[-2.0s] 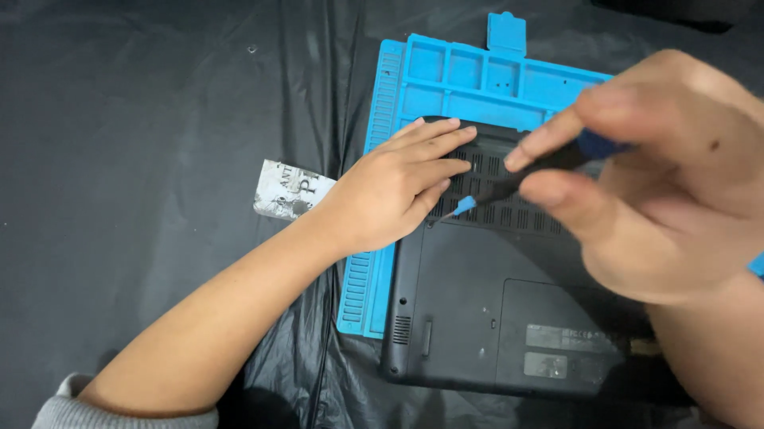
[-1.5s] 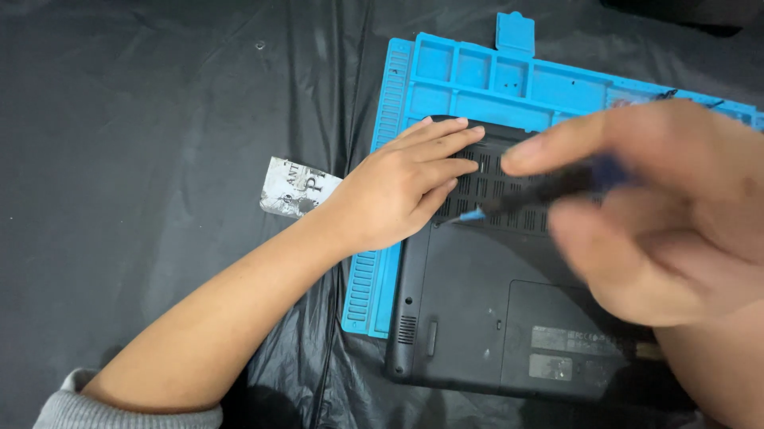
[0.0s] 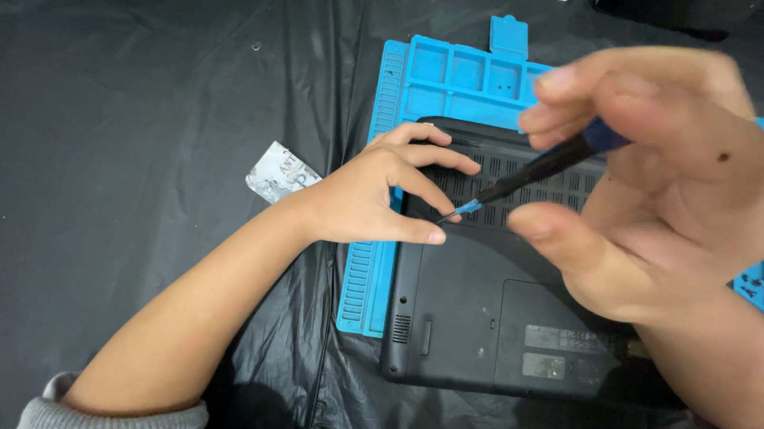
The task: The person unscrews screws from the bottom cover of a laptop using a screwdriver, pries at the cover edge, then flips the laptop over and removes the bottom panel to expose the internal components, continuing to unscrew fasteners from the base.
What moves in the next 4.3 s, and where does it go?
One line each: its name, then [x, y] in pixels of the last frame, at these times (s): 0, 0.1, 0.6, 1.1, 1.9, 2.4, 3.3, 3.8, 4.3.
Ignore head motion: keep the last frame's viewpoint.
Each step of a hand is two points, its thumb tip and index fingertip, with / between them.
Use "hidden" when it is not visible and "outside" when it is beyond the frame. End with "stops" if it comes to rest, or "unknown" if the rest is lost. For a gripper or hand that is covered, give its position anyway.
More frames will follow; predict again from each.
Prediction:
black and blue precision screwdriver: [531, 174] [533, 173] [543, 183] [539, 171] [536, 168] [600, 146] [565, 144] hidden hidden
tiny laptop screw: [435, 225] [435, 225] [435, 225] [435, 225] [441, 224] [438, 223] [438, 223] [462, 205] hidden
left hand: [428, 240]/[446, 225] [437, 242]/[450, 228] [441, 238]/[449, 226] [427, 239]/[436, 229] [434, 242]/[435, 228] [420, 244]/[437, 225] [418, 242]/[440, 215] [454, 224]/[447, 214] [518, 102]/[514, 89]
right hand: [519, 207]/[626, 90] [504, 213]/[608, 87] [558, 175]/[642, 78] [569, 184]/[650, 70] [553, 180]/[686, 77] [661, 128]/[668, 95] [670, 164]/[729, 107] unknown

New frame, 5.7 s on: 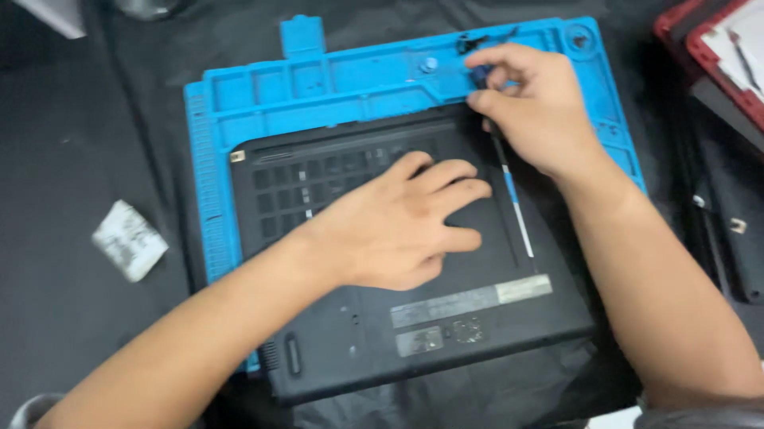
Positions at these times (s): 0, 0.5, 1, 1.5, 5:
black and blue precision screwdriver: [499, 155] [512, 162] [511, 166] [516, 162] [492, 148]
left hand: [438, 258]/[456, 244] [457, 283]/[466, 257] [471, 268]/[494, 223] [480, 256]/[524, 211] [238, 205]/[224, 154]
right hand: [473, 99]/[469, 68] [480, 107]/[477, 76] [479, 114]/[475, 84] [481, 111]/[477, 82] [469, 101]/[467, 72]

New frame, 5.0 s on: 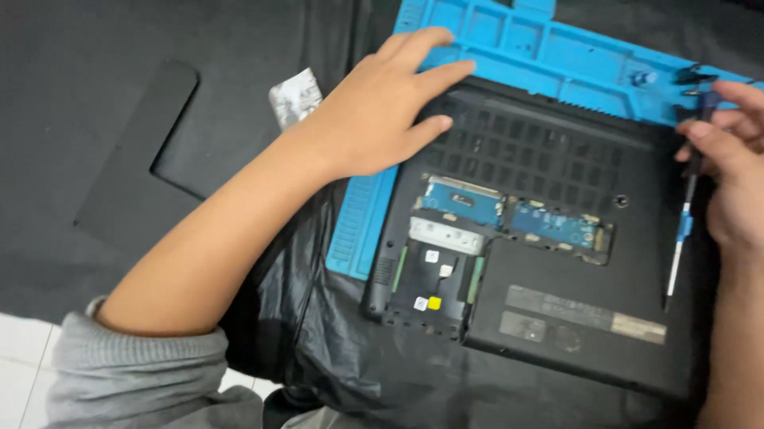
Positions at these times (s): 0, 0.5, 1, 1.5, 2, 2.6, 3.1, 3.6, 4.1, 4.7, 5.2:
black and blue precision screwdriver: [690, 193] [732, 172] [585, 240] [432, 263] [437, 275] [387, 311] [364, 308] hidden hidden hidden hidden
left hand: [441, 129]/[461, 73] [441, 113]/[456, 54] [440, 109]/[451, 51] [435, 107]/[442, 48] [441, 110]/[450, 53] [444, 111]/[455, 53] [447, 116]/[453, 62] [377, 247]/[407, 253] [378, 346]/[410, 328] [392, 360]/[389, 333] [400, 354]/[413, 322]
right hand: [697, 133]/[714, 102] outside [639, 236]/[596, 233] [455, 258]/[430, 203] [453, 291]/[436, 232] [398, 320]/[381, 304] [392, 339]/[382, 314] [386, 330]/[371, 320] [367, 391]/[363, 352] [427, 397]/[385, 402] [409, 359]/[382, 338]

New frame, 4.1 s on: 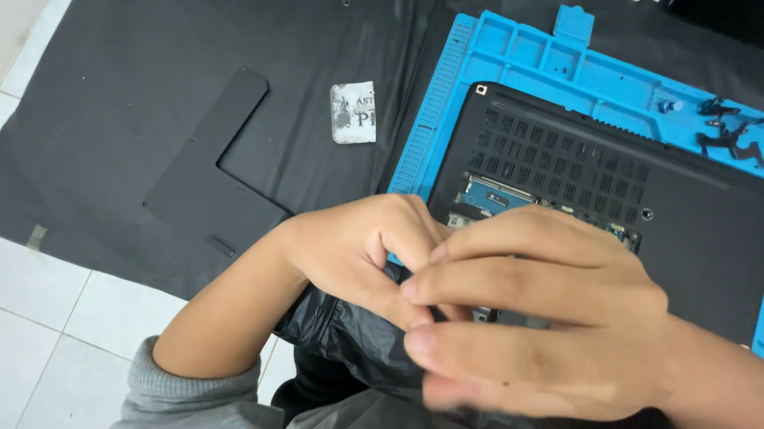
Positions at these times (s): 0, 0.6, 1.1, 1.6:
left hand: [421, 338]/[450, 325] [431, 353]/[426, 328] [442, 348]/[454, 319] [433, 334]/[442, 324]
right hand: [413, 378]/[423, 337] [479, 389]/[434, 389] [457, 352]/[438, 327] [465, 340]/[445, 309]

